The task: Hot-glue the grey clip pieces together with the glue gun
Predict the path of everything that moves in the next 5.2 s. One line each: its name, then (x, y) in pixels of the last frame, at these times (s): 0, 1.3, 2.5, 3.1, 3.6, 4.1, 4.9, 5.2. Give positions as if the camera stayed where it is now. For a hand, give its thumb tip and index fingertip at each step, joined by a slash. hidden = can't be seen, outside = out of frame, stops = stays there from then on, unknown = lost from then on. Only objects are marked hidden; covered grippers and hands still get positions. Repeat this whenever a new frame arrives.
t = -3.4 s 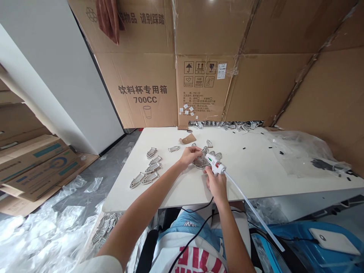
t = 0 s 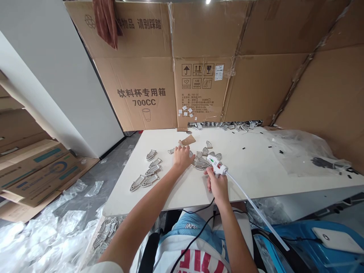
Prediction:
left hand: (194, 155)/(191, 152) (205, 157)/(204, 157) stops

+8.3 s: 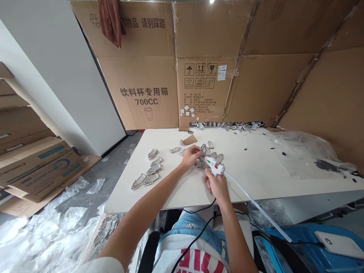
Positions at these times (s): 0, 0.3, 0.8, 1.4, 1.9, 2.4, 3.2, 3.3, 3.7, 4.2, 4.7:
white hot glue gun: (216, 166) (216, 166) (216, 166) (216, 166) (216, 166) (217, 166) (216, 166) (216, 166) (218, 166) (227, 166) (228, 167)
left hand: (204, 153)/(201, 151) (205, 153)/(201, 152) (204, 153)/(201, 151) (204, 152)/(201, 151) (203, 152)/(200, 151) (204, 152)/(200, 152) (203, 151)/(200, 151) (203, 151)/(199, 151) (203, 150)/(199, 150) (207, 153)/(202, 150) (211, 159)/(207, 154)
right hand: (205, 168)/(206, 170) (205, 168)/(206, 170) (205, 168)/(206, 172) (206, 168)/(206, 173) (206, 168)/(208, 175) (207, 168)/(208, 174) (206, 168)/(208, 174) (206, 168)/(208, 174) (207, 168)/(209, 173) (214, 166)/(217, 171) (214, 165)/(216, 170)

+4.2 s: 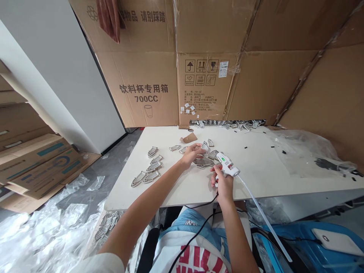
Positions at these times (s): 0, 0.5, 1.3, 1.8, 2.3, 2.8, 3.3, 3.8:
grey clip piece: (205, 147) (209, 152) (212, 155) stops
left hand: (207, 151)/(202, 148) (212, 157)/(207, 152) (214, 162)/(213, 152) stops

